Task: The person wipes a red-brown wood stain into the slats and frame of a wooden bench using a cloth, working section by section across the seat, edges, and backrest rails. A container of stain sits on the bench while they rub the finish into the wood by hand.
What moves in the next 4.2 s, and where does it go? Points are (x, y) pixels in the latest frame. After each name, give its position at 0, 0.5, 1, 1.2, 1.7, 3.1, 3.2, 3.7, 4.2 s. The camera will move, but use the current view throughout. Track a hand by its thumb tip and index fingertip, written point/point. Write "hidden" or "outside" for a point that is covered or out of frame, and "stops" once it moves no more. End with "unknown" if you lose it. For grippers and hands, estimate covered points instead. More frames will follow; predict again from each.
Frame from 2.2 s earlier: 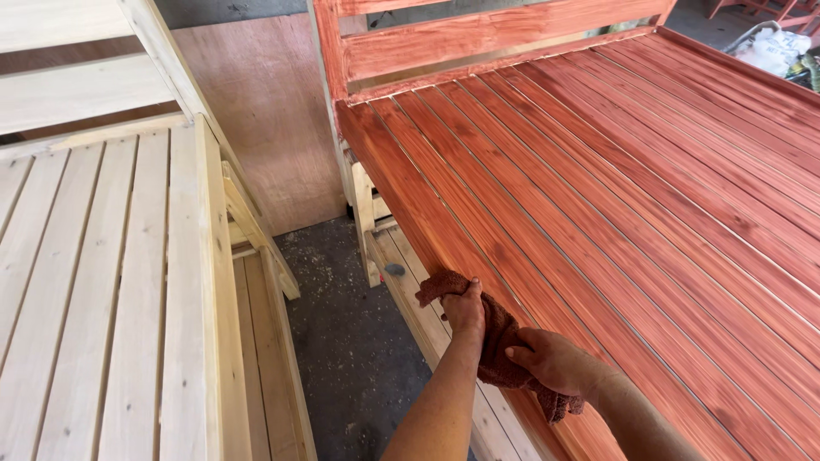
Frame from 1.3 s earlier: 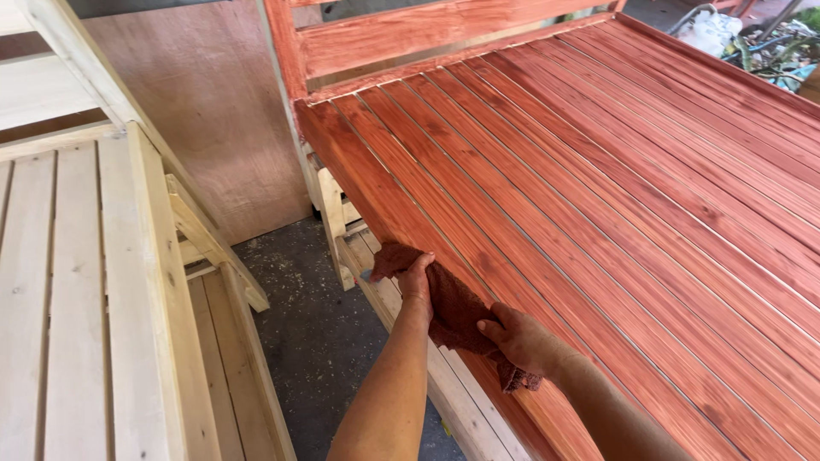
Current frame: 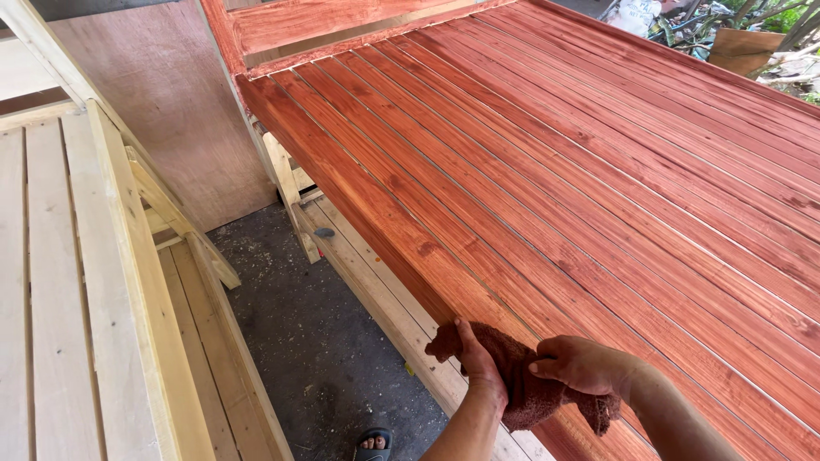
red-brown stained cloth: (519, 375) (458, 326) (514, 383) (534, 388) (484, 318) (436, 266) (430, 261) (375, 216) (328, 165)
left hand: (455, 321)/(461, 340) (401, 274)/(411, 284) (451, 338)/(484, 330) (483, 362)/(517, 350) (448, 309)/(476, 291) (404, 239)/(380, 259) (395, 234)/(367, 252) (344, 188)/(340, 205) (305, 144)/(301, 159)
right hand: (531, 366)/(541, 371) (476, 322)/(486, 326) (516, 367)/(532, 372) (516, 355)/(536, 360) (485, 291)/(500, 299) (443, 246)/(452, 253) (437, 242)/(445, 250) (379, 192)/(387, 201) (329, 144)/(337, 154)

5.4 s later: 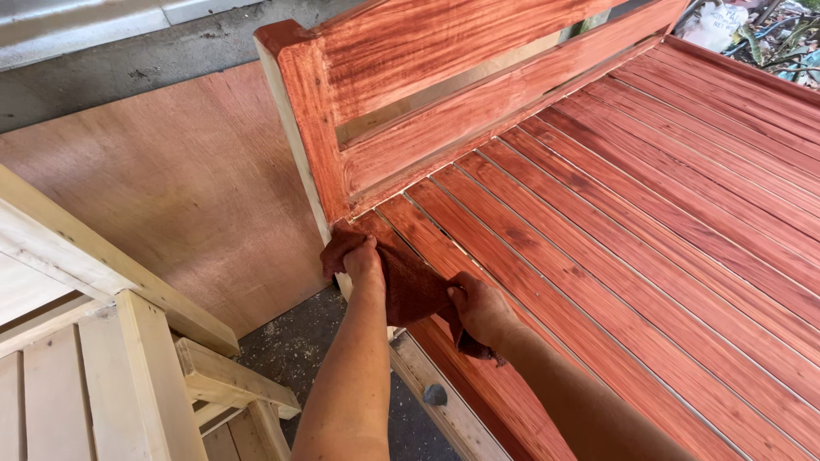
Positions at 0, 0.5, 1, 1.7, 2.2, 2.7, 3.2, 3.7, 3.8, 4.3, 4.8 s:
red-brown stained cloth: (411, 286) (462, 345) (523, 411) outside outside outside outside outside outside outside outside
left hand: (371, 231)/(348, 242) (414, 278)/(402, 281) (463, 329)/(436, 335) (516, 383)/(486, 376) (542, 419)/(502, 410) outside outside outside outside outside outside
right hand: (450, 289)/(450, 287) (510, 360)/(510, 355) (596, 453)/(586, 435) outside outside outside outside outside outside outside outside

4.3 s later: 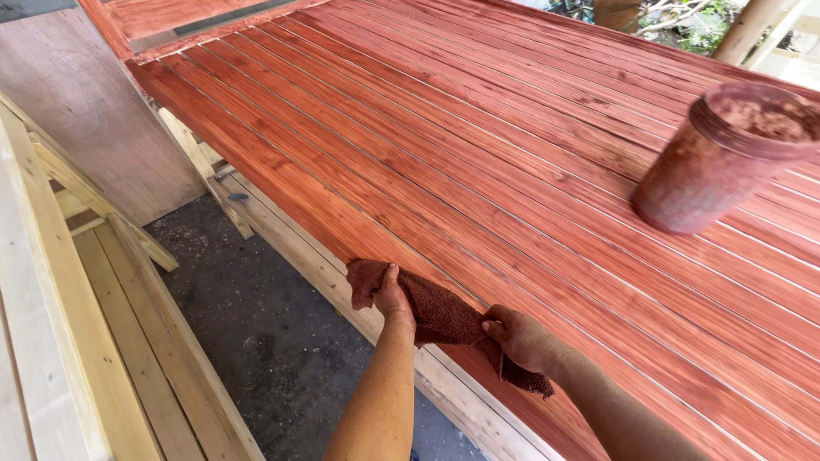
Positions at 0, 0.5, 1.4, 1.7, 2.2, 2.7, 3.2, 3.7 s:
red-brown stained cloth: (443, 315) (497, 356) (542, 394) (605, 443) outside outside outside outside
left hand: (392, 264)/(369, 273) (438, 297)/(421, 298) (473, 328)/(461, 326) (526, 366)/(499, 369) (618, 447)/(562, 438) outside outside outside
right hand: (484, 322)/(484, 322) (548, 374)/(544, 370) (605, 417)/(597, 409) outside outside outside outside outside

